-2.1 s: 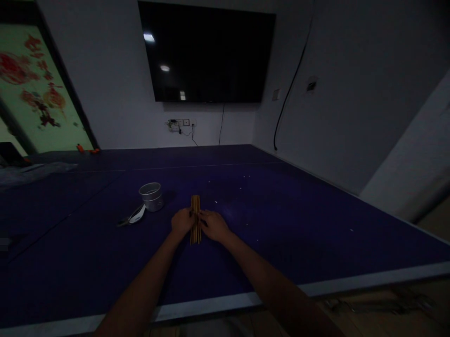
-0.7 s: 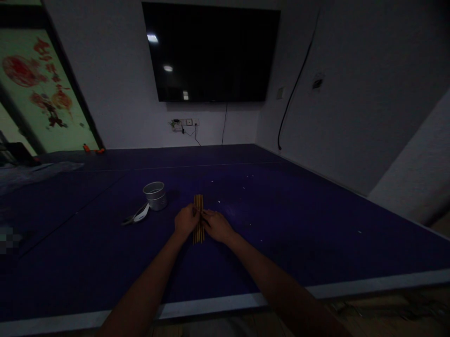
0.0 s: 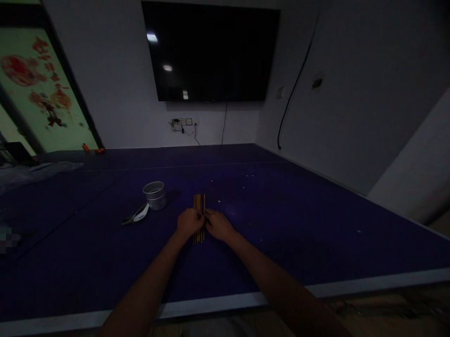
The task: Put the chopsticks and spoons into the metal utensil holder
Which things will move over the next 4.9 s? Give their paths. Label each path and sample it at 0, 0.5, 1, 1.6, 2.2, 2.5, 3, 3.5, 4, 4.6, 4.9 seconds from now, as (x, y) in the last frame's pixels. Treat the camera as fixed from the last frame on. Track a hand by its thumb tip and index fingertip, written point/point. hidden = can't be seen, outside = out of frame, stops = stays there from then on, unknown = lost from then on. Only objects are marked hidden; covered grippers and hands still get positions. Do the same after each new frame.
left hand: (204, 217)/(201, 221) (203, 217)/(201, 218) (201, 216)/(199, 217) (202, 217)/(199, 218) (203, 217)/(201, 217) (202, 217)/(203, 217) (205, 218)/(200, 221) (206, 215)/(200, 219) (197, 216)/(193, 220) stops

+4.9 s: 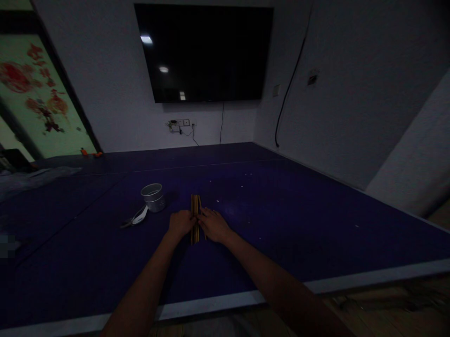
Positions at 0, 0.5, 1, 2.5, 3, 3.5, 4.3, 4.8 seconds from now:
left hand: (194, 218)/(190, 222) (195, 217)/(191, 221) (196, 218)/(192, 222) (193, 215)/(193, 216) (194, 215)/(193, 217) (193, 214)/(193, 216) (193, 213)/(192, 216) (133, 203)/(127, 202)
right hand: (199, 223)/(195, 217) (200, 221)/(196, 219) (200, 220)/(198, 219) (204, 221)/(199, 219) (201, 221)/(197, 215) (199, 223)/(197, 214) (199, 223)/(197, 214) (203, 213)/(201, 205)

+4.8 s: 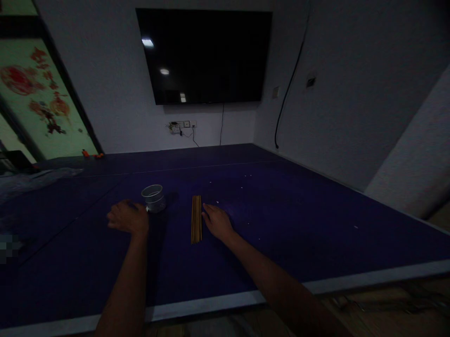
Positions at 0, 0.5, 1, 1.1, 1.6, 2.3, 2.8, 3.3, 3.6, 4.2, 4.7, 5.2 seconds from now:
white ceramic soup spoon: (142, 215) (144, 214) (133, 206) (121, 202) (203, 200) (201, 208) (207, 210) (207, 214) stops
left hand: (134, 204)/(128, 203) (148, 216)/(137, 219) (138, 208)/(130, 212) (129, 204)/(118, 206) (202, 209)/(201, 200) (202, 206)/(201, 212) (199, 214)/(201, 212) (201, 218)/(198, 216) stops
right hand: (204, 214)/(201, 205) (204, 214)/(201, 209) (204, 214)/(201, 209) (205, 214)/(201, 208) (205, 209)/(199, 204) (197, 221)/(198, 201) (203, 220)/(205, 204) (203, 224)/(204, 210) (203, 226)/(204, 210) (204, 225)/(202, 211) stops

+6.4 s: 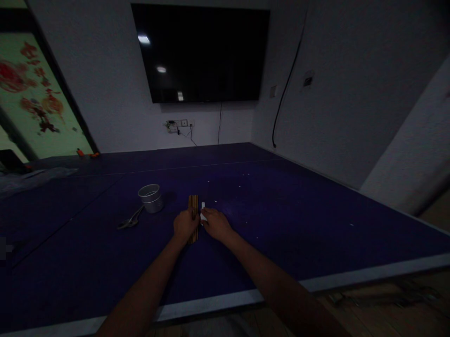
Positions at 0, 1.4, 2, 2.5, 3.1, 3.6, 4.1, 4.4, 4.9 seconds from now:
metal spoon: (129, 219) hidden (200, 196) (218, 199) (208, 200) (209, 193) (214, 209) stops
right hand: (202, 222)/(200, 212) (202, 216)/(199, 207) (204, 204)/(199, 206) (219, 195)/(212, 200) (215, 196)/(214, 197) (202, 205)/(201, 208) (212, 206)/(211, 209) (211, 210)/(209, 213) (211, 213)/(211, 214)

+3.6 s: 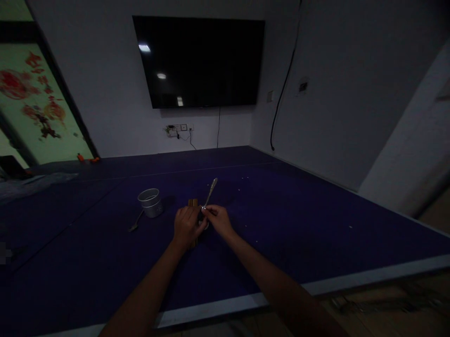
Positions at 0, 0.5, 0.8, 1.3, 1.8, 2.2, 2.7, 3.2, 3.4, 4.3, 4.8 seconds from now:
metal spoon: (209, 197) (214, 212) (213, 215) stops
metal spoon: (137, 221) (137, 221) (137, 221) (137, 221) (137, 221) (137, 221) (137, 221) (140, 216) (141, 214) (158, 185) (209, 205)
left hand: (204, 217)/(202, 208) (201, 214)/(199, 212) (206, 222)/(207, 216) (206, 225)/(206, 217) (206, 225)/(206, 217) (206, 225)/(206, 217) (174, 204)/(171, 207) (139, 218)/(133, 223) (139, 220)/(134, 224) (155, 202)/(154, 201) (199, 217)/(202, 214)
right hand: (202, 209)/(201, 212) (212, 210)/(211, 213) (211, 214)/(209, 216) (211, 216)/(211, 218) (211, 216)/(210, 218) (210, 217)/(209, 219) (211, 208)/(212, 213) (210, 206)/(213, 215) (210, 207)/(213, 215) (209, 205)/(211, 215) (206, 206)/(208, 221)

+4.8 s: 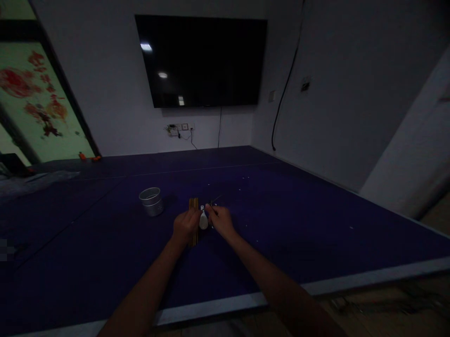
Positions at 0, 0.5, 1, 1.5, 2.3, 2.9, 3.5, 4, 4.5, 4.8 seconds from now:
metal spoon: (209, 204) (214, 207) (215, 200) (222, 191) (220, 211) (219, 215) stops
left hand: (199, 217)/(202, 213) (207, 223)/(209, 214) (207, 222)/(213, 216) (203, 216)/(204, 212) (199, 214)/(198, 214) (198, 214)/(198, 214) (192, 210)/(191, 211) stops
right hand: (206, 205)/(208, 220) (212, 203)/(209, 210) (210, 204)/(205, 207) (218, 202)/(214, 200) (217, 212)/(218, 216) stops

